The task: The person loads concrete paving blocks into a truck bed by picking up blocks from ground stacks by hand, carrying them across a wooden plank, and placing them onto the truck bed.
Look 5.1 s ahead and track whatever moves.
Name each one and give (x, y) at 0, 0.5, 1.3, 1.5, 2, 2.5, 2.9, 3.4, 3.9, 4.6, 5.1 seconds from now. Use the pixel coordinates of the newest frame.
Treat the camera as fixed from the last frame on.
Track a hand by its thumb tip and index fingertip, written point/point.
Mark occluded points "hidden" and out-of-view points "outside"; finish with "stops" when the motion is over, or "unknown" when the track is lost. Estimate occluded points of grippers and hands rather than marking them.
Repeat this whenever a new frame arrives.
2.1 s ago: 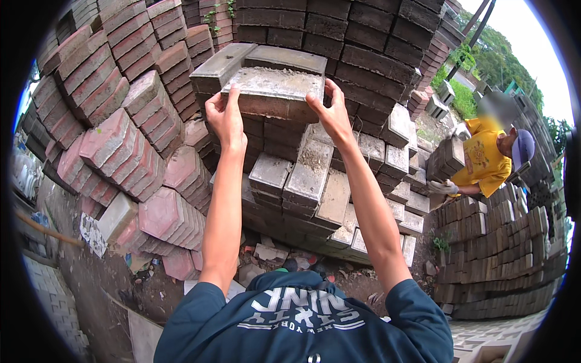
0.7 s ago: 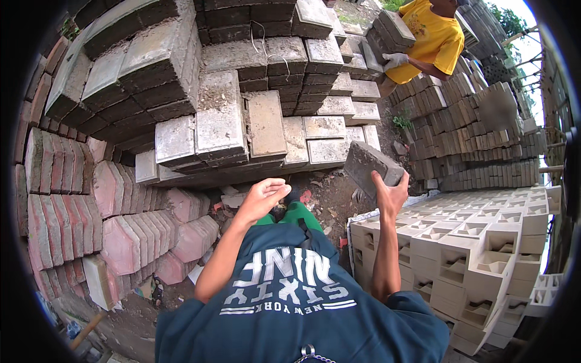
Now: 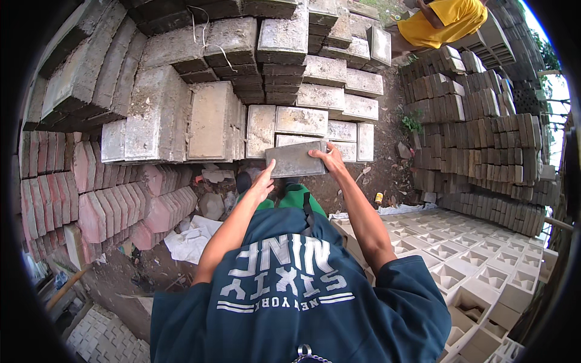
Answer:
gray concrete paving block: (296, 160) (301, 149) stops
gray concrete paving block: (58, 49) (58, 49) (58, 49) (58, 49) (62, 43) (65, 37) (67, 38) (73, 40) (56, 59) (206, 127) (334, 201)
left hand: (274, 162)/(269, 170) (294, 160)/(284, 166) (203, 167)/(218, 186) (77, 164)/(92, 166) unknown
right hand: (311, 153)/(318, 145) (319, 140)/(327, 132) (324, 134)/(324, 143) (267, 95)/(268, 100) (87, 7)/outside (85, 11)/(116, 7) (92, 7)/(121, 4) unknown

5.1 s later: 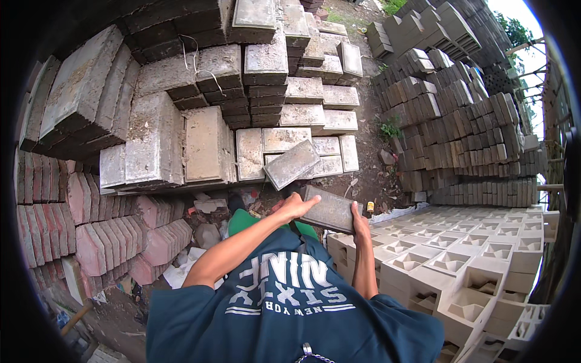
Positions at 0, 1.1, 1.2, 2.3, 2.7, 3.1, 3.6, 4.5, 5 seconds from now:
gray concrete paving block: (330, 211) (294, 168) (294, 168) (291, 168) (294, 168) (301, 177) (301, 176) (299, 177) (298, 182)
left hand: (319, 199)/(298, 201) (269, 163)/(265, 171) (268, 164)/(265, 172) (250, 172)/(271, 172) (262, 170)/(275, 171) (269, 179)/(284, 178) stops
right hand: (355, 203)/(351, 213) (306, 145)/(312, 145) (307, 145)/(309, 149) (308, 129)/(307, 146) (302, 141)/(300, 151) (312, 145)/(305, 157) (318, 141)/(309, 148) (312, 144)/(302, 159) (315, 154)/(306, 165)

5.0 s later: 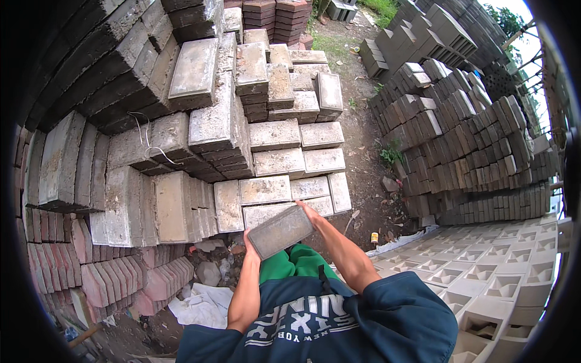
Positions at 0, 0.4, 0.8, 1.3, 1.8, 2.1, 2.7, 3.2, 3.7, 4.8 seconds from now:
gray concrete paving block: (280, 231) (292, 253) (304, 236) (384, 201) (421, 173) (430, 146) (427, 87) (405, 48) (369, 14) outside
left hand: (247, 227)/(265, 226) (254, 244)/(272, 244) (266, 230)/(284, 230) (355, 193)/(363, 195) (407, 150)/(410, 161) (420, 120)/(422, 134) (416, 68)/(418, 79) (391, 33)/(396, 43) (355, 2)/(362, 9) outside
right hand: (296, 201)/(290, 211) (313, 220)/(298, 232) (324, 202)/(311, 215) (403, 175)/(389, 185) (439, 165)/(428, 168) (447, 147)/(438, 147) (442, 92)/(434, 90) (415, 48)/(409, 50) (377, 15)/(371, 17) outside

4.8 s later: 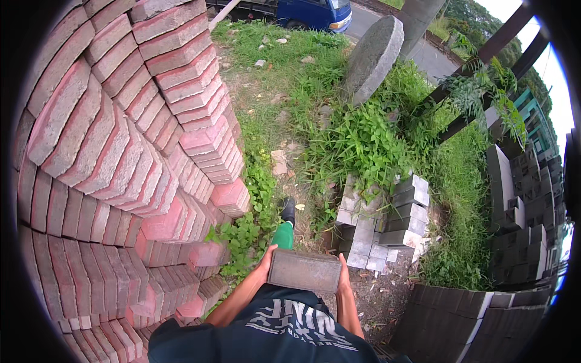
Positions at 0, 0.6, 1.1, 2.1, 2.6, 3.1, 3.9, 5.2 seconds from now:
gray concrete paving block: (305, 270) (302, 121) (282, 58) (227, 28) (206, 22) (192, 18) (185, 12) (186, 7)
left hand: (275, 244)/(290, 254) (272, 105)/(287, 113) (254, 53)/(268, 57) (209, 30)/(217, 31) (190, 24)/(198, 25) (180, 19)/(187, 20) (175, 13)/(180, 14) (181, 6)/(184, 7)
right hand: (342, 255)/(327, 256) (327, 105)/(317, 116) (295, 46)/(290, 56) (235, 20)/(232, 25) (211, 17)/(209, 21) (201, 12)/(197, 17) (193, 8)/(190, 12) (194, 4)/(193, 7)

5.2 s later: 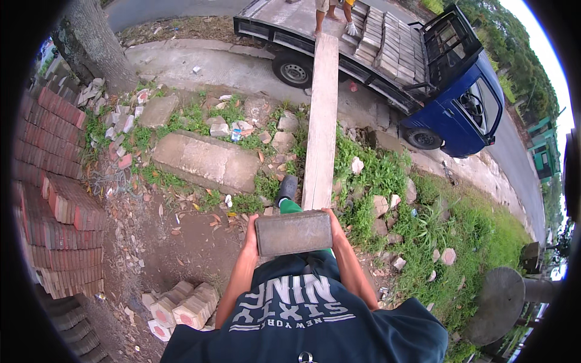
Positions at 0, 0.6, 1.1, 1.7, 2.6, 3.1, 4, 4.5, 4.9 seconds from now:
gray concrete paving block: (293, 233) (288, 124) (283, 57) (290, 1) outside outside outside outside (345, 9)
left hand: (255, 214)/(275, 220) (255, 97)/(270, 108) (262, 36)/(273, 45) outside outside outside outside outside (343, 3)/(342, 8)
right hand: (324, 209)/(312, 214) (318, 103)/(307, 111) (310, 46)/(300, 52) outside/(306, 0) outside outside outside outside (357, 13)/(352, 16)

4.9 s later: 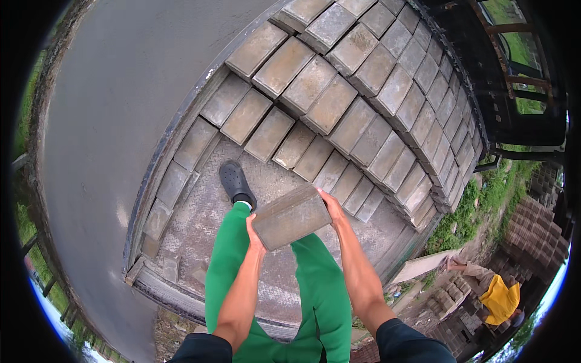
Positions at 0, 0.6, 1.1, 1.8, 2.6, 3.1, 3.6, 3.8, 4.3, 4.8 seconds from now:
gray concrete paving block: hidden hidden hidden (284, 164) (287, 163) (292, 146) stops
gray concrete paving block: (290, 217) (288, 165) (287, 158) (313, 188) (318, 165) (318, 165) (318, 164) stops
left hand: (253, 215)/(269, 213) (254, 174)/(268, 173) (246, 174)/(254, 183) (262, 169)/(264, 178) (275, 172)/(265, 187) (282, 152)/(275, 166) (257, 145)/(246, 158) (265, 140)/(254, 152) unknown
right hand: (321, 189)/(313, 192) (308, 165)/(308, 169) (261, 164)/(302, 163) (302, 191)/(331, 193) (317, 184)/(311, 189) (318, 183)/(313, 191) (312, 174)/(327, 170) (312, 173)/(328, 168) (303, 175)/(324, 172) (306, 219)/(296, 215)

